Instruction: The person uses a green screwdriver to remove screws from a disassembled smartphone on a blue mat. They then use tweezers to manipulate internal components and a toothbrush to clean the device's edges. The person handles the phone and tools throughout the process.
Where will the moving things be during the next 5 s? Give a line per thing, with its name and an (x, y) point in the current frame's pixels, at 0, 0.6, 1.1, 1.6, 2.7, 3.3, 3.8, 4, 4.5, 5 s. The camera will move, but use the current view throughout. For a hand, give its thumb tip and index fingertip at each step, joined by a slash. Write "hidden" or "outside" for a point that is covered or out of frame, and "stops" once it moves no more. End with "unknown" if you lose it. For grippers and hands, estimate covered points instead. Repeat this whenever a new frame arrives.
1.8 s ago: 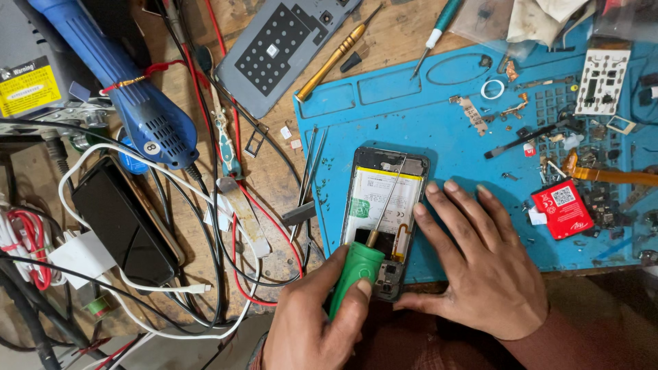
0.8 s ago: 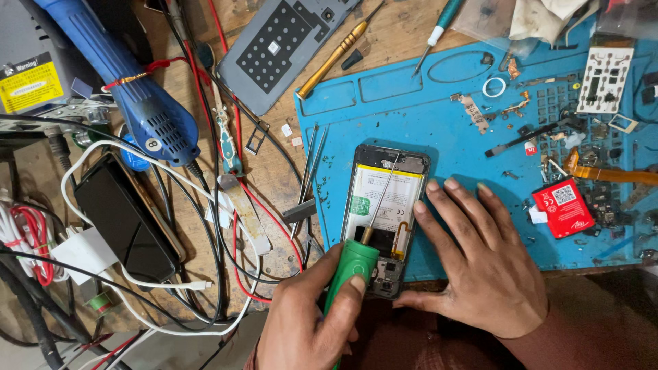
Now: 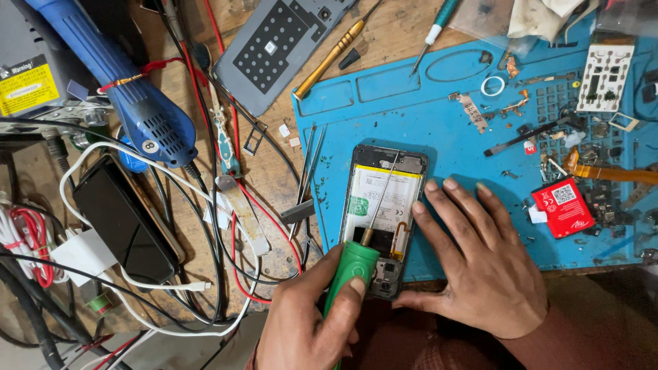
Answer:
green electric screwdriver tool: (355, 269) (360, 269) (346, 269) (330, 269) (334, 272) (335, 269) (331, 270) (331, 270) (324, 264) (320, 261)
left hand: (353, 283)/(352, 246) (358, 287)/(350, 245) (347, 280)/(346, 246) (330, 277)/(336, 239) (332, 283)/(330, 243) (335, 281)/(328, 244) (332, 281)/(329, 238) (332, 281)/(329, 239) (329, 280)/(308, 244) (328, 282)/(298, 233)

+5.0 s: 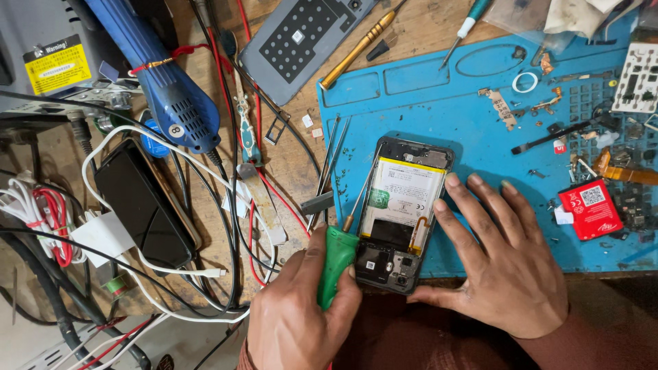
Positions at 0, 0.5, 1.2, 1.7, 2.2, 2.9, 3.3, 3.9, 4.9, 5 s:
green electric screwdriver tool: (337, 253) (338, 247) (339, 244) (339, 245) (343, 243) (343, 242) (344, 245) (343, 245) (356, 307) (373, 316)
left hand: (344, 274)/(316, 224) (345, 269)/(313, 221) (344, 265)/(315, 220) (343, 264)/(310, 219) (349, 264)/(317, 217) (349, 263)/(316, 217) (352, 265)/(315, 220) (349, 265)/(314, 221) (366, 321)/(328, 271) (383, 329)/(348, 275)
right hand: (413, 295)/(442, 204) (414, 295)/(443, 203) (414, 296)/(443, 204) (414, 297)/(443, 203) (415, 297)/(444, 204) (416, 294)/(445, 202) (414, 296)/(446, 202) (414, 293)/(444, 201) (443, 264)/(440, 211) (441, 245)/(420, 222)

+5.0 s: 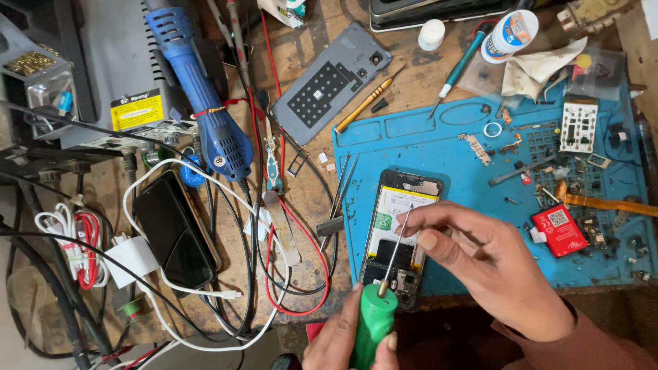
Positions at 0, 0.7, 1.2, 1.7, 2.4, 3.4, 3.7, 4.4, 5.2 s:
green electric screwdriver tool: (374, 319) (403, 343) (407, 344) (381, 349) (342, 340) (347, 292) (352, 299) (322, 325) (365, 330)
opened smartphone with exposed battery: (402, 239) (402, 239) (402, 239) (402, 239) (391, 238) (433, 277) (433, 277) (433, 277) (431, 241)
left hand: (384, 331)/(351, 282) (428, 367)/(386, 305) (416, 363)/(398, 308) outside/(373, 316) (325, 352)/(355, 310) (313, 273)/(377, 245) (324, 288)/(374, 252) (291, 323)/(325, 264) (347, 328)/(375, 281)
right hand: (426, 241)/(409, 228) (467, 230)/(448, 224) (501, 166)/(504, 156) (469, 171)/(480, 157) (441, 227)/(353, 185) (394, 299)/(379, 259) (380, 293)/(382, 275) (387, 137)/(380, 128) (470, 254)/(455, 153)

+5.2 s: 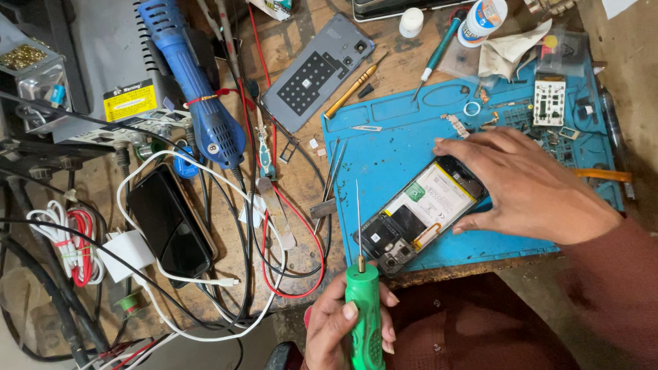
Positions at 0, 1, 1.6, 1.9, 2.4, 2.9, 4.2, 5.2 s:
green electric screwdriver tool: (364, 306) (420, 291) (439, 293) (429, 289) stops
opened smartphone with exposed battery: (422, 214) (426, 189) (420, 192) stops
left hand: (347, 303)/(372, 264) (414, 274)/(427, 264) (434, 279)/(450, 270) (420, 273)/(440, 268) (417, 275)/(435, 268) (419, 277)/(437, 269) (426, 275)/(437, 260) (418, 271)/(441, 263)
right hand: (459, 236)/(440, 143) (460, 242)/(502, 157) (456, 239)/(528, 147) (456, 241)/(525, 149) (490, 190)/(494, 176) (487, 190)/(492, 178) (457, 239)/(514, 153) (457, 238)/(506, 155)

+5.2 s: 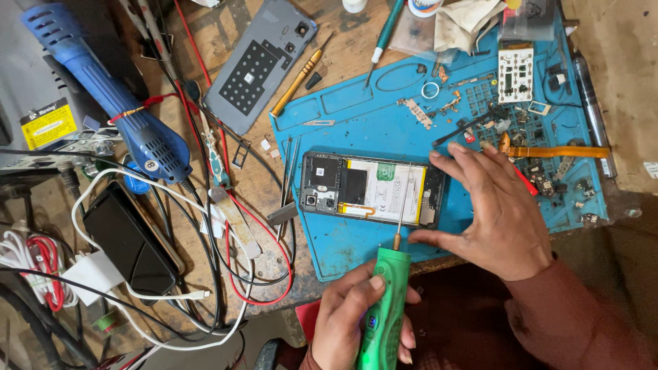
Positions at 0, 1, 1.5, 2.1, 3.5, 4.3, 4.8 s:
green electric screwdriver tool: (388, 294) (377, 297) (388, 295) (390, 299) (331, 290) (331, 287) (323, 288)
left hand: (374, 280)/(403, 263) (364, 275)/(394, 272) (379, 273)/(404, 271) (381, 278)/(405, 272) (314, 269)/(345, 262) (326, 273)/(345, 251) (313, 270)/(339, 258)
right hand: (415, 237)/(455, 146) (415, 241)/(444, 158) (415, 236)/(448, 155) (419, 238)/(454, 156) (407, 236)/(442, 152) (412, 237)/(453, 156) (412, 237)/(452, 156)

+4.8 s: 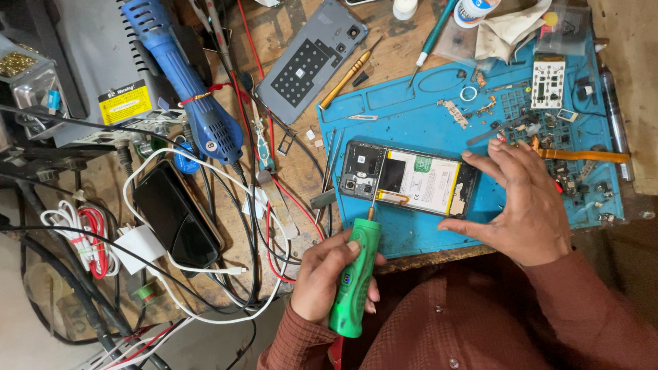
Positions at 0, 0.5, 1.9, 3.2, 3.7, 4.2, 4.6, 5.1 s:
green electric screwdriver tool: (358, 264) (360, 266) (370, 267) (386, 271) (346, 259) (343, 258) (345, 272) (346, 269)
left hand: (351, 245)/(372, 239) (349, 242)/(376, 248) (355, 244)/(383, 253) (368, 246)/(400, 259) (327, 238)/(360, 246) (325, 233)/(361, 244) (324, 248)/(369, 262) (326, 245)/(365, 258)
right hand: (443, 224)/(492, 148) (442, 224)/(476, 151) (444, 223)/(487, 153) (445, 223)/(475, 152) (446, 225)/(469, 156) stops

